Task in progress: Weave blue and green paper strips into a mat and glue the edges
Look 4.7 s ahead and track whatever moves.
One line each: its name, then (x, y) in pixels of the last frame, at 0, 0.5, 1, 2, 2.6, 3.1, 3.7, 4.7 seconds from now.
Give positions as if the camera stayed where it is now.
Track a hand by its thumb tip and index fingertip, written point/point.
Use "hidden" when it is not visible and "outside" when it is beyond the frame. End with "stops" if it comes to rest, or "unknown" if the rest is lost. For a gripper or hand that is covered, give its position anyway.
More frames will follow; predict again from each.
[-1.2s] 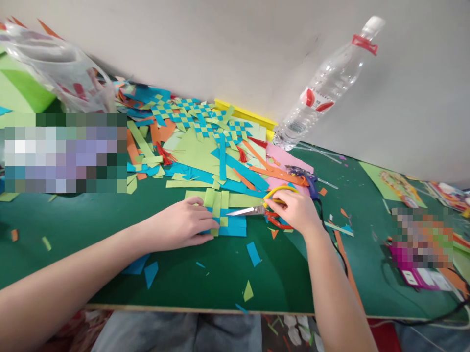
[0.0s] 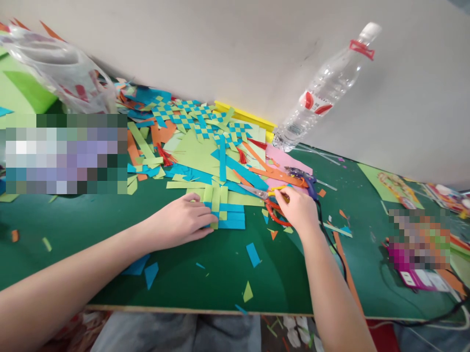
right hand: (278, 191)/(278, 193) (252, 213)/(255, 209) (237, 228)/(238, 210) (240, 225)/(234, 213) (234, 227)/(231, 221) (235, 242)/(225, 225) (232, 243)/(224, 223) (311, 189)/(312, 181)

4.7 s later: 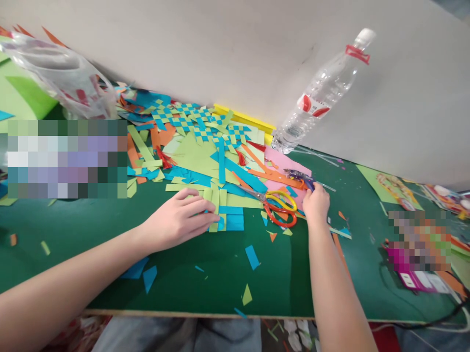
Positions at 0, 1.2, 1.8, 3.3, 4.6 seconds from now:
dark blue hot glue gun: (304, 179) (253, 192) (248, 197) (248, 199) (312, 175)
right hand: (310, 191)/(311, 183) (266, 203)/(266, 185) (265, 206)/(260, 189) (268, 206)/(260, 190) (308, 186)/(321, 177)

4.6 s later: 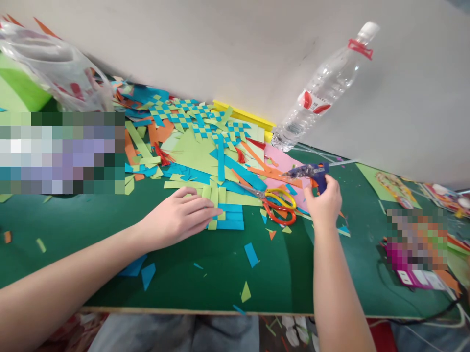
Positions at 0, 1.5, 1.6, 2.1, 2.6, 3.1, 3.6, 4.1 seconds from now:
scissors with yellow and red handles: (267, 198) (266, 196) (266, 197) (273, 191) (261, 214) stops
left hand: (208, 217)/(221, 213) (211, 223)/(215, 224) (211, 224)/(214, 226) (210, 220)/(214, 220) (210, 217)/(218, 211) (210, 218)/(223, 211) (210, 218)/(221, 213) (210, 219)/(220, 213)
right hand: (308, 184)/(322, 175) (274, 208)/(273, 196) (274, 209)/(274, 197) (281, 202)/(280, 188) (266, 199)/(268, 205) (265, 199)/(268, 204) (273, 195)/(274, 201) (270, 197)/(273, 204)

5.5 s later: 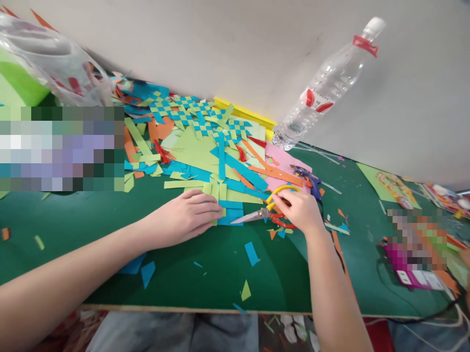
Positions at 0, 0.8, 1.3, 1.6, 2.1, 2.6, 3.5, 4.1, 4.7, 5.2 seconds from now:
scissors with yellow and red handles: (267, 212) (267, 211) (268, 211) (269, 211) (266, 213) (269, 210) (274, 201) (272, 203) (265, 211) (265, 210)
right hand: (276, 195)/(279, 202) (276, 194)/(278, 201) (277, 193)/(278, 199) (277, 193)/(279, 200) (274, 195)/(278, 203) (277, 193)/(279, 200) (284, 188)/(286, 194) (282, 188)/(285, 194) (274, 193)/(277, 201) (275, 192)/(278, 201)

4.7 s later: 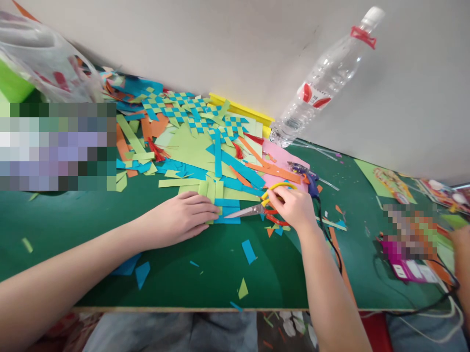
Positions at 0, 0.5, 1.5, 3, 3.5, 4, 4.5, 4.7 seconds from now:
scissors with yellow and red handles: (262, 208) (262, 208) (273, 187) stops
left hand: (209, 224)/(222, 219) (209, 224)/(221, 219) (209, 224)/(220, 219) (209, 222)/(215, 198) (203, 204)/(208, 191) stops
right hand: (271, 191)/(274, 199) (271, 190)/(275, 198) (284, 186)/(286, 190) (227, 208)/(224, 198) (222, 214)/(219, 206) stops

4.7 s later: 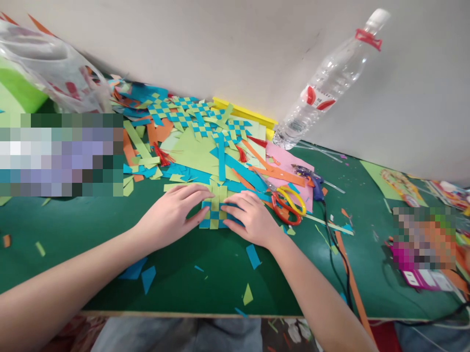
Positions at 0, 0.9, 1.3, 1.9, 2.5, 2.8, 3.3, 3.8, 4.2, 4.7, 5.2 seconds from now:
small blue and green woven paper mat: (218, 207) (218, 208) (219, 208) (219, 208) (220, 208) (220, 208) (224, 203) (227, 188) (234, 195) (225, 218) (225, 219)
left hand: (207, 207)/(213, 198) (205, 205)/(209, 199) (206, 206)/(210, 200) (210, 212)/(215, 208) (210, 213)/(216, 207) (210, 214)/(215, 210) (208, 209)/(213, 206) (201, 204)/(214, 195) (202, 209)/(217, 205) (210, 224)/(212, 230) (212, 225)/(217, 218)
right hand: (224, 222)/(221, 211) (224, 221)/(221, 211) (224, 221)/(221, 211) (224, 220)/(222, 211) (225, 221)/(221, 211) (225, 221)/(222, 210) (240, 205)/(235, 201) (259, 193)/(250, 196) (267, 190)/(255, 193) (262, 192)/(252, 196) (252, 196)/(246, 201)

